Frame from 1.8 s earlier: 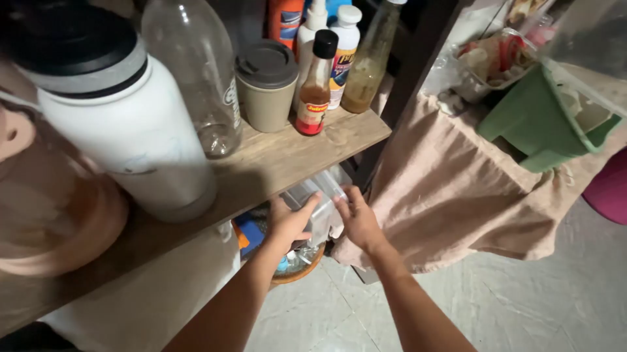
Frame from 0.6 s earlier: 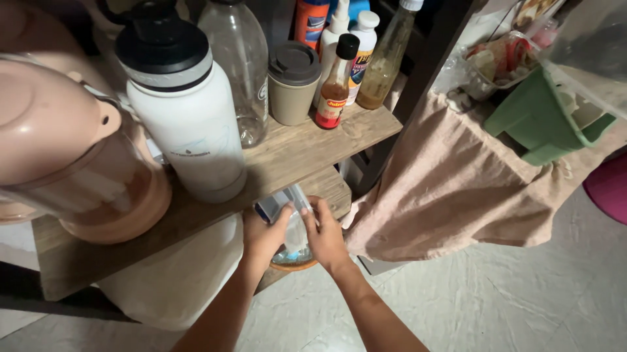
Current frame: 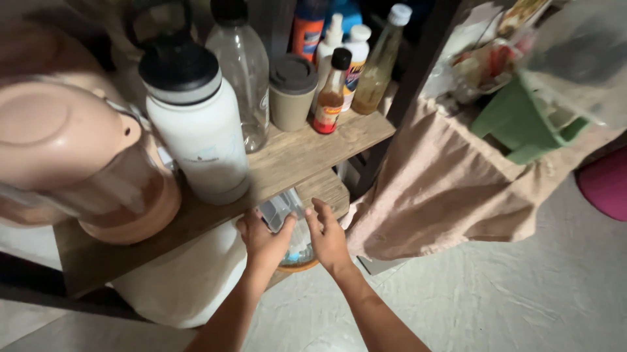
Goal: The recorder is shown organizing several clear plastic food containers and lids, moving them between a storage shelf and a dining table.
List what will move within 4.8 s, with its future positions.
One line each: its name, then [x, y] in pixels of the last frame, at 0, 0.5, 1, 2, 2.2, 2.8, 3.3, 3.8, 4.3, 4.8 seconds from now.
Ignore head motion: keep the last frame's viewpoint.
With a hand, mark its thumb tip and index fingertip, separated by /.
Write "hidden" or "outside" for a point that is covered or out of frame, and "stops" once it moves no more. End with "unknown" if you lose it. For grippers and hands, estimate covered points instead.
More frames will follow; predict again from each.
clear plastic container: [284, 215] [390, 217] stops
left hand: [294, 217]/[260, 206] [349, 188]/[317, 170] [612, 216]/[526, 176] unknown
right hand: [307, 212]/[314, 200] [361, 196]/[354, 193] outside/[595, 233] unknown

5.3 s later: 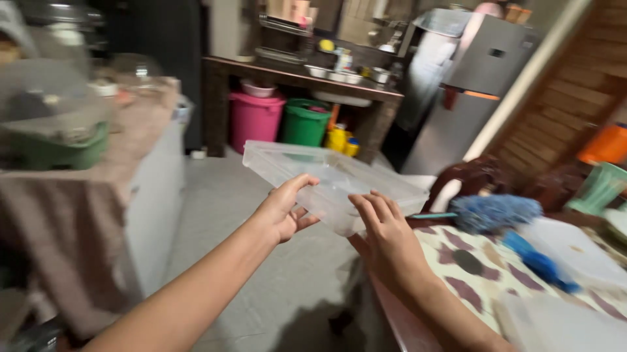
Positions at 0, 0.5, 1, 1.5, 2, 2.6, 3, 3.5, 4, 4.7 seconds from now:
clear square plastic container: [333, 184] [138, 241] outside outside outside outside outside outside outside outside
left hand: [316, 181]/[313, 180] [155, 231]/[155, 233] [47, 295]/[50, 297] [28, 301]/outside outside outside outside outside outside [2, 264]/outside
right hand: [353, 240]/[353, 197] [192, 278]/[187, 244] [82, 331]/[81, 297] [61, 336]/[79, 306] [14, 335]/[34, 313] outside outside/[3, 253] outside/[2, 257] outside/[14, 260] [8, 252]/[26, 248]

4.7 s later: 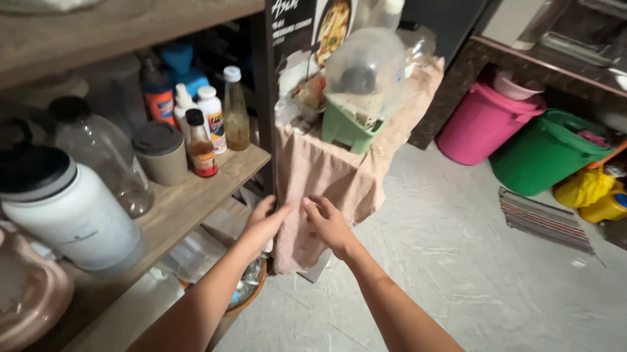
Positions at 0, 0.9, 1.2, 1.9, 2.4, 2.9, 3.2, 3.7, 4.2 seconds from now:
left hand: [290, 205]/[277, 197] outside outside outside outside outside outside outside outside
right hand: [305, 202]/[309, 197] outside outside unknown

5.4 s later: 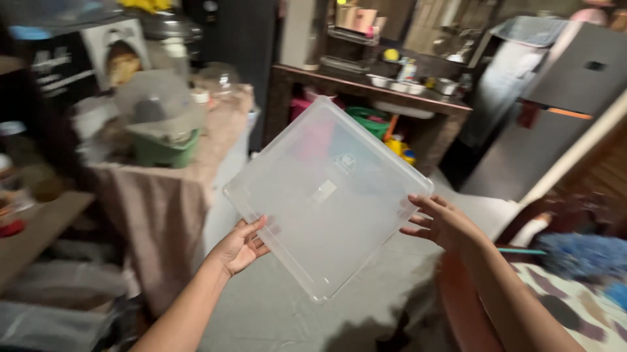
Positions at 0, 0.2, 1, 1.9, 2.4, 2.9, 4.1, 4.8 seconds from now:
clear square plastic container: [69, 284] [69, 284] [69, 284] [42, 284] [35, 299] [40, 308] [55, 262] [48, 256]
frosted square plastic container: [326, 198] [281, 205] [181, 225] [111, 222] [88, 238] [62, 248] [73, 241] [79, 224]
left hand: [262, 218]/[263, 215] [222, 227]/[231, 229] [133, 218]/[135, 229] [88, 255]/[59, 258] [55, 283]/outside [50, 290]/[27, 302] [65, 264]/[42, 267] [62, 256]/[26, 269]
right hand: [415, 197]/[413, 199] [360, 204]/[365, 200] [222, 243]/[238, 223] [160, 255]/[175, 237] [140, 265]/[149, 244] [100, 273]/[111, 253] [87, 259]/[103, 234] [86, 246]/[103, 232]

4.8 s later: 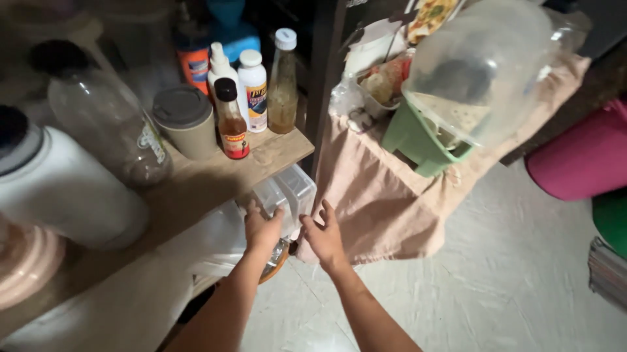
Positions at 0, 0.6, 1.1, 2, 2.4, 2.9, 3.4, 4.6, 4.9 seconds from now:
clear square plastic container: [272, 200] [366, 215] stops
left hand: [282, 208]/[252, 198] [383, 222]/[356, 198] outside unknown
right hand: [305, 217]/[325, 200] [411, 236]/[406, 218] outside unknown

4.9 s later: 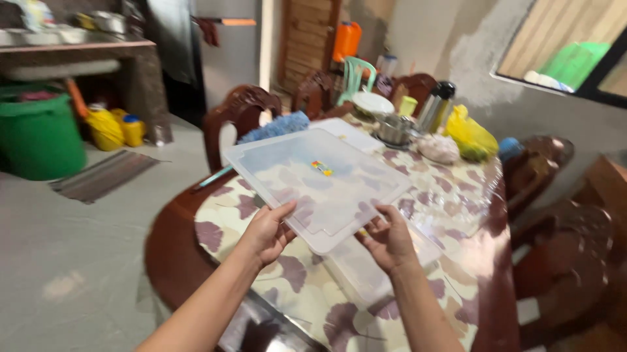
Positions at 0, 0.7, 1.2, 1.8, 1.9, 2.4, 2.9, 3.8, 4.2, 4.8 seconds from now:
clear square lid with colorful sticker: [318, 184] [138, 201] outside hidden hidden hidden hidden hidden hidden hidden
left hand: [291, 201]/[297, 196] [60, 254]/[73, 226] outside unknown
right hand: [380, 206]/[375, 204] [276, 160]/[266, 171] [3, 218]/outside outside outside unknown

